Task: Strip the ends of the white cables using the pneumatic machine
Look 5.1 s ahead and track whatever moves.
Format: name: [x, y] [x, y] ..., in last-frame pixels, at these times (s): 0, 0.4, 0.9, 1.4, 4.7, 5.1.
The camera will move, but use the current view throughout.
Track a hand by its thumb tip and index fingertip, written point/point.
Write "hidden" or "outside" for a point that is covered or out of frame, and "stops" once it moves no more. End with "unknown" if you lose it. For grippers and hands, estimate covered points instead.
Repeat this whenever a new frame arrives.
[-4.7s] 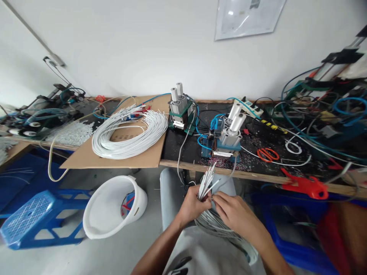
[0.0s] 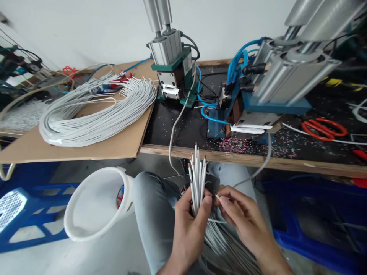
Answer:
bundle of white cables: [198, 205] [198, 206] [201, 205] [201, 200] [195, 192] [208, 199]
single white cable: [222, 208] [219, 216] [218, 215] [216, 201] [221, 205] hidden
left hand: [209, 192]/[209, 200] [210, 198]/[211, 204] [213, 206]/[212, 208] [216, 194]/[214, 199] [207, 187]/[212, 181] [220, 193]/[226, 193]
right hand: [218, 198]/[218, 207] [214, 204]/[214, 216] [219, 210]/[216, 215] [216, 201]/[210, 202] [223, 201]/[213, 189] [224, 179]/[217, 178]

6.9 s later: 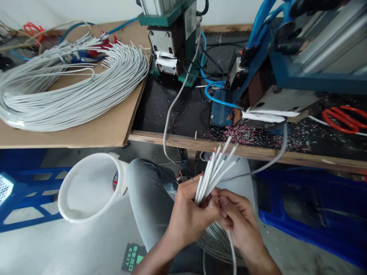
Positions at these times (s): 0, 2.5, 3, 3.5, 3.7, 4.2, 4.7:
bundle of white cables: [202, 195] hidden hidden [201, 191] [198, 200] [188, 189] [205, 196]
single white cable: [231, 244] [271, 162] [269, 165] [246, 206] [232, 232] [223, 208] hidden
right hand: [219, 197]/[214, 210] [265, 130]/[280, 115] [264, 130]/[276, 118] unknown

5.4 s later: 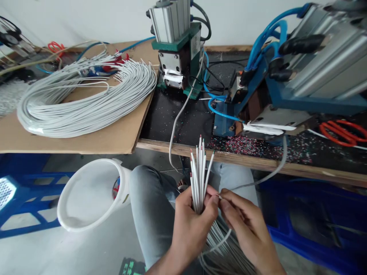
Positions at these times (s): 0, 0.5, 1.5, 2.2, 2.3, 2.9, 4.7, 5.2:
single white cable: [228, 233] [227, 239] [232, 243] [214, 237] [214, 237] [213, 217] [271, 172] [270, 175]
left hand: [217, 194]/[215, 199] [216, 201]/[216, 207] [214, 207]/[219, 212] [216, 196]/[212, 200] [218, 195]/[215, 200] [220, 196]/[213, 200] unknown
right hand: [218, 201]/[210, 207] [217, 201]/[220, 221] [217, 207]/[218, 223] [216, 194]/[212, 213] [218, 196]/[212, 213] [217, 194]/[211, 214] [265, 142]/[271, 128] [263, 143]/[265, 131]

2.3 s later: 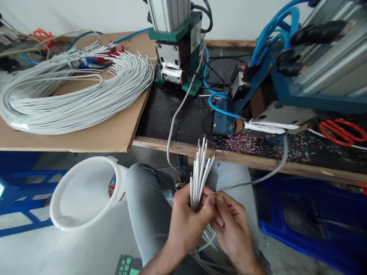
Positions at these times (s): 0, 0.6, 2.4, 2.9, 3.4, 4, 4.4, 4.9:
bundle of white cables: [195, 200] [196, 197] hidden hidden [202, 198] [199, 212] [198, 202] [188, 194]
single white cable: [213, 238] [212, 217] [272, 172] [271, 175] [256, 202] [234, 250] [220, 192] hidden
right hand: [217, 196]/[210, 213] [216, 193]/[209, 213] [266, 141]/[273, 126] [264, 142]/[267, 129] [248, 181]/[256, 174] [225, 223]/[228, 226] [222, 193]/[212, 181] [246, 184]/[234, 195]

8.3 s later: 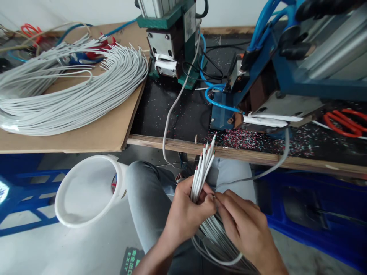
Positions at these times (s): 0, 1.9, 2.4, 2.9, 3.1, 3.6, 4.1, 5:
bundle of white cables: [196, 192] hidden hidden [201, 200] [201, 206] [194, 206] [212, 215] [194, 206]
single white cable: [238, 257] [269, 168] [265, 170] [245, 214] [238, 232] [240, 236] hidden hidden
single white cable: hidden hidden hidden hidden hidden hidden [230, 192] [227, 239]
right hand: [217, 202]/[208, 203] [266, 137]/[276, 122] [266, 138]/[270, 126] unknown

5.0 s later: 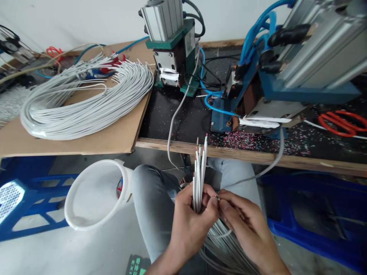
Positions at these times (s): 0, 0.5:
left hand: [216, 195]/[214, 202] [216, 204]/[220, 206]
right hand: [216, 204]/[213, 213] [219, 205]/[223, 221]

